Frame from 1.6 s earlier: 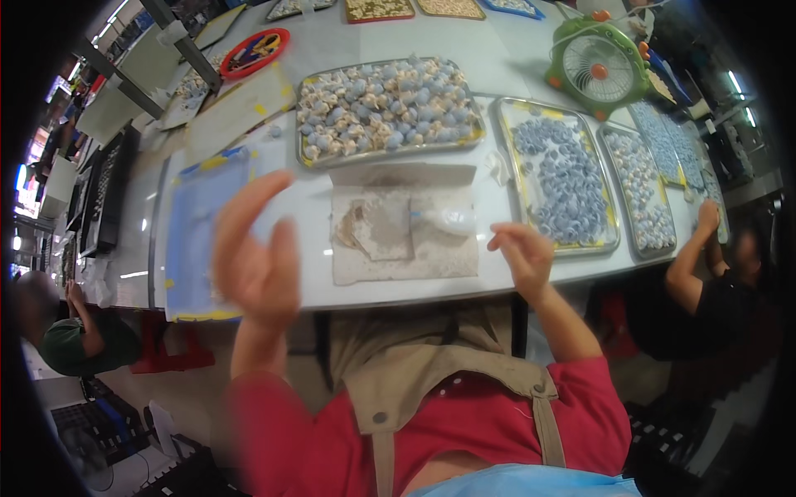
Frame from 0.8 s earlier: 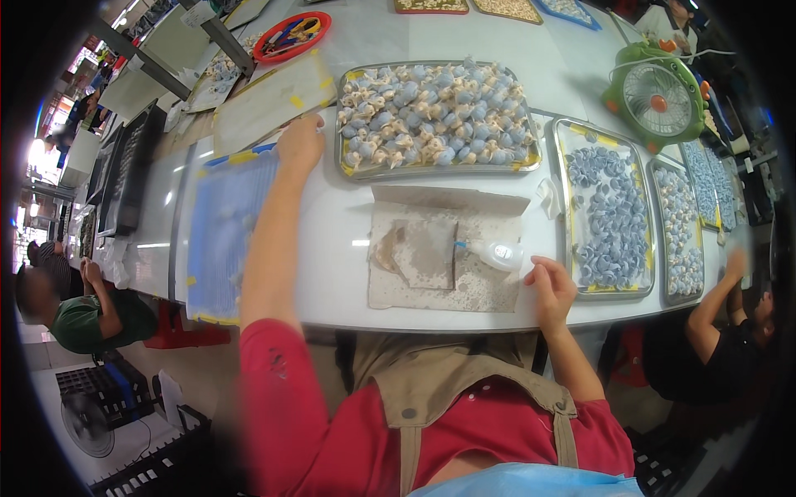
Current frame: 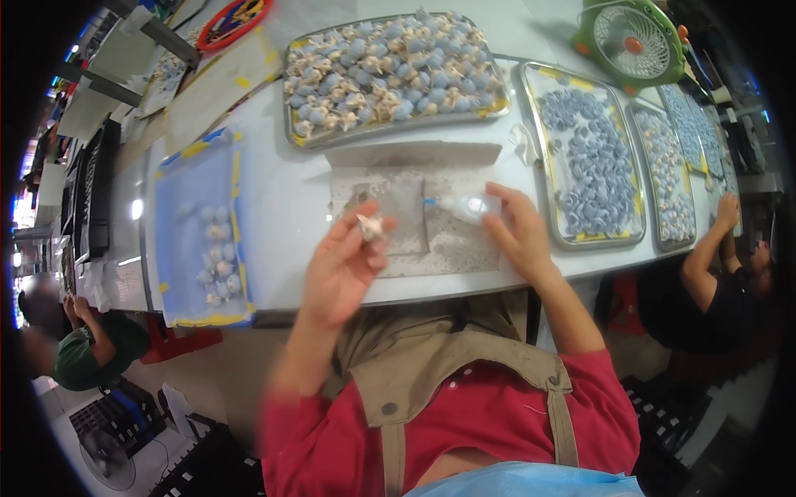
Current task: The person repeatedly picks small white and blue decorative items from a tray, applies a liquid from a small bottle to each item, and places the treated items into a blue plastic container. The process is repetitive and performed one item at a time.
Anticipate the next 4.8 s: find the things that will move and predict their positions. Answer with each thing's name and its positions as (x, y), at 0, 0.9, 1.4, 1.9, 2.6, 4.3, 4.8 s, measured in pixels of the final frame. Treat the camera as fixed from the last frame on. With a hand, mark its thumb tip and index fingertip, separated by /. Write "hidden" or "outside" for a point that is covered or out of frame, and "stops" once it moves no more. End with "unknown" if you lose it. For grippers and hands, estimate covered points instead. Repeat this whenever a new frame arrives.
white glue bottle with blue nozzle: (466, 206) (486, 221) (513, 271) (517, 296) (509, 302) hidden (506, 297)
small blue and cream figurine: (369, 227) (412, 286) (431, 287) (435, 300) stops
left hand: (353, 227)/(368, 207) (413, 292)/(410, 266) (432, 296)/(429, 266) (440, 313)/(434, 282) (442, 317)/(434, 284) (435, 314)/(428, 287) (434, 313)/(427, 285)
right hand: (487, 220)/(493, 188) (473, 233)/(483, 213) (510, 279)/(514, 257) (505, 303)/(526, 277) (493, 310)/(514, 284) unknown

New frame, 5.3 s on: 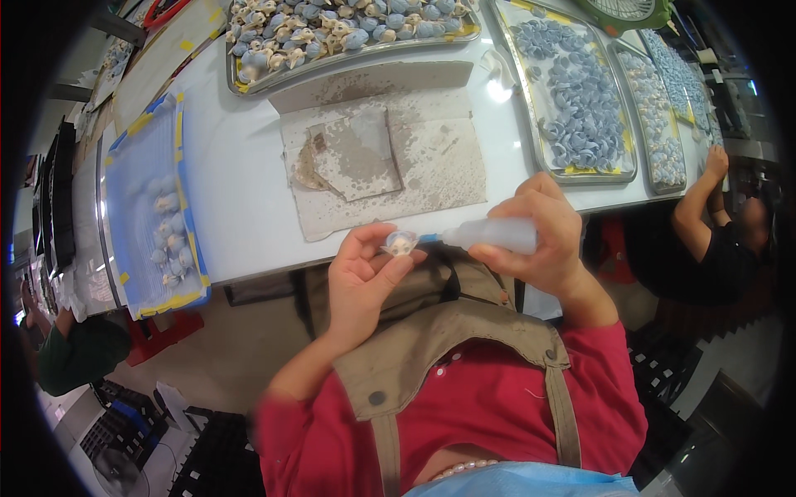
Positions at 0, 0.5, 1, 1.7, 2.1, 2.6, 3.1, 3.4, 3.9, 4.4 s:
white glue bottle with blue nozzle: (495, 234) (486, 171) (441, 135) stops
small blue and cream figurine: (400, 244) (400, 237) (409, 237) (424, 238) (425, 239) (417, 243) (417, 248) (419, 253) (433, 270) (428, 270)
small blue plastic shell piece: hidden hidden hidden (578, 110) (439, 241) (420, 242) (418, 246) (420, 252) (433, 271) (428, 271)
left hand: (406, 261)/(393, 226) (400, 256)/(387, 221) (411, 253)/(402, 217) (427, 257)/(421, 216) (430, 262)/(417, 213) (421, 257)/(414, 217) (419, 264)/(414, 236) (421, 266)/(415, 235) (435, 289)/(434, 252) (430, 293)/(428, 252)
right hand: (475, 246)/(500, 217) (474, 180)/(485, 164) (554, 130)/(552, 115) (579, 109)/(582, 101) (455, 250)/(455, 235) (439, 258)/(439, 245) (442, 264)/(437, 251) (440, 257)/(434, 235) (436, 285)/(411, 245) (438, 286)/(407, 233)

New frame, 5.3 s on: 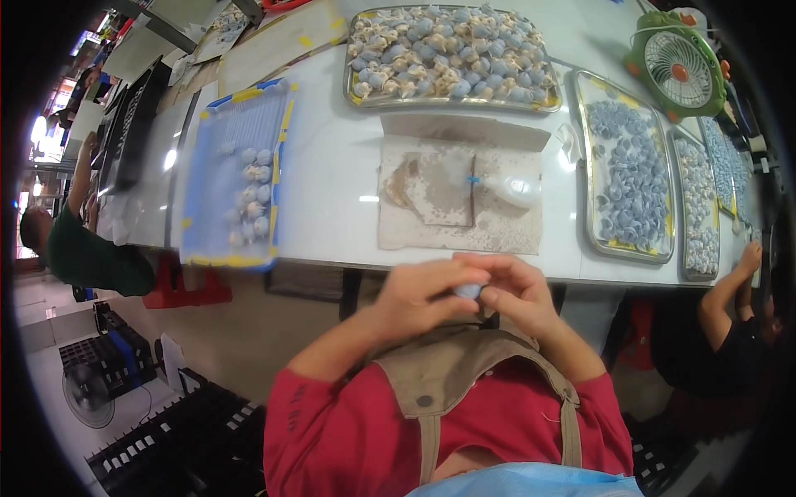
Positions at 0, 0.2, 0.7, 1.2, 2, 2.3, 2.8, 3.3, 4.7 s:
white glue bottle with blue nozzle: (512, 188) (512, 188) (514, 191) (520, 210) (538, 278) (537, 279) (542, 277) (544, 264) (526, 185)
small blue and cream figurine: (468, 291) (272, 180) hidden hidden hidden hidden hidden hidden hidden
small blue plastic shell piece: (468, 291) (272, 180) hidden hidden hidden hidden hidden hidden hidden
small blue and cream figurine: hidden hidden hidden (431, 230) (459, 276) (460, 279) (461, 276) (455, 271) (477, 256)
left hand: (471, 304)/(476, 278) (285, 187)/(274, 171) (422, 79)/(411, 66) (436, 244)/(429, 210) (465, 293)/(464, 258) (467, 295)/(464, 260) (466, 291)/(461, 263) (460, 286)/(455, 258) (476, 274)/(479, 244)
right hand: (487, 291)/(475, 264) (521, 234)/(519, 219) (522, 205)/(536, 178) (516, 225)/(523, 204) (518, 291)/(544, 266) (517, 292)/(543, 267) (523, 287)/(549, 264) (526, 277)/(549, 255) (487, 276)/(487, 259)

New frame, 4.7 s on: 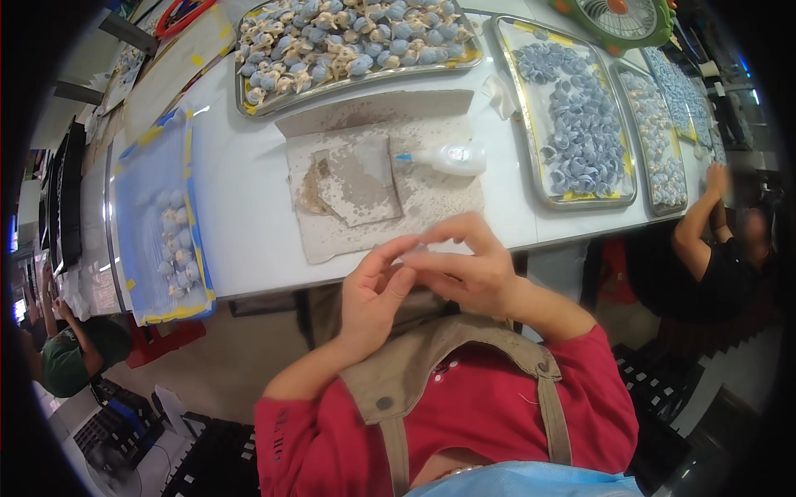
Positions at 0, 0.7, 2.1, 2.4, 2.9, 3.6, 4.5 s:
small blue and cream figurine: (410, 252) (408, 269) (412, 277) (419, 285) (417, 286) (417, 289) (413, 278)
small blue plastic shell piece: (419, 247) (409, 268) (412, 278) (419, 286) (417, 288) (417, 290) (413, 278)
left hand: (415, 272)/(412, 235) (413, 282)/(412, 250) (418, 299)/(413, 253) (421, 305)/(422, 266) (414, 304)/(414, 271) (415, 307)/(419, 272) (412, 290)/(415, 260)
right hand: (427, 271)/(421, 255) (432, 280)/(429, 269) (428, 288)/(422, 236) (424, 306)/(397, 260) (423, 306)/(396, 260) (423, 306)/(395, 263) (424, 287)/(396, 250)

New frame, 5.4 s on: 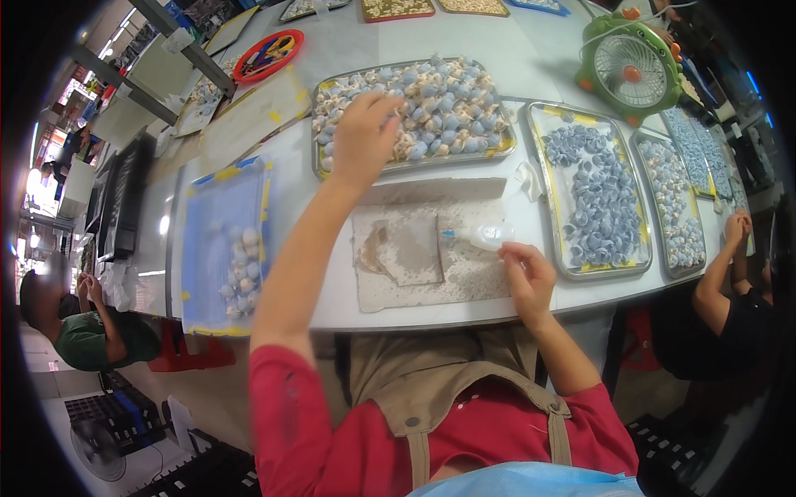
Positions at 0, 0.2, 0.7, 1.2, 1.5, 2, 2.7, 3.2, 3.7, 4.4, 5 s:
white glue bottle with blue nozzle: (488, 235) (488, 235) (483, 236) (506, 285) (506, 317) (503, 326) (503, 326) (502, 323) (486, 260) (474, 252) (474, 252)
small blue and cream figurine: hidden hidden (410, 278) (428, 319) (432, 326) (434, 327) (434, 326) (433, 325) (425, 320) (449, 307) (434, 316)
left hand: (393, 120)/(397, 105) (428, 94)/(434, 81) (408, 284)/(408, 256) (428, 330)/(427, 300) (438, 339)/(431, 308) (440, 341)/(435, 311) (438, 341)/(433, 312) (435, 339)/(430, 310) (425, 333)/(420, 305) (455, 322)/(453, 294) (440, 334)/(433, 297)
right hand: (510, 258)/(505, 248) (505, 259)/(501, 250) (488, 245)/(496, 220) (505, 291)/(512, 273) (501, 326)/(514, 303) (489, 338)/(508, 312) (488, 335)/(508, 310) (490, 330)/(509, 308) (483, 264)/(493, 251) (576, 226)/(581, 217) (469, 326)/(470, 311)

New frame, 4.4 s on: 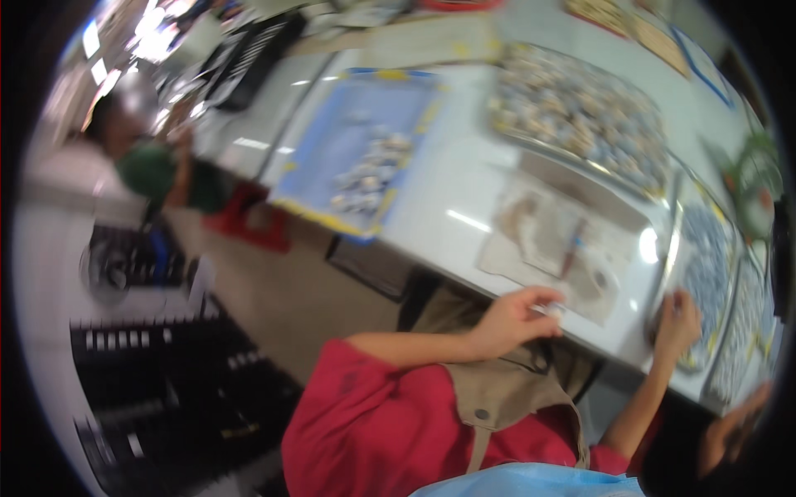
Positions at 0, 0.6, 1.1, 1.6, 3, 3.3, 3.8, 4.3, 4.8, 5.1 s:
small blue and cream figurine: (550, 309) (538, 311) (536, 326) (537, 330) (541, 341) (540, 337) (533, 335) (372, 153) hidden hidden
small blue plastic shell piece: hidden (557, 329) (539, 327) (539, 330) (540, 341) (539, 338) (533, 335) (372, 153) hidden hidden
left hand: (549, 326)/(558, 299) (536, 330)/(544, 293) (531, 340)/(543, 310) (534, 343)/(544, 317) (531, 353)/(547, 329) (536, 356)/(551, 328) (534, 350)/(543, 330) (391, 158)/(384, 145) (503, 106)/(503, 91) (586, 115)/(580, 100)
right hand: (672, 299)/(679, 294) (562, 336)/(574, 323) (539, 348)/(550, 337) (545, 349)/(552, 339) (540, 356)/(540, 312) (541, 352)/(543, 313) (537, 347)/(537, 312) (605, 282)/(609, 267) (606, 274)/(611, 260) (615, 274)/(620, 256)

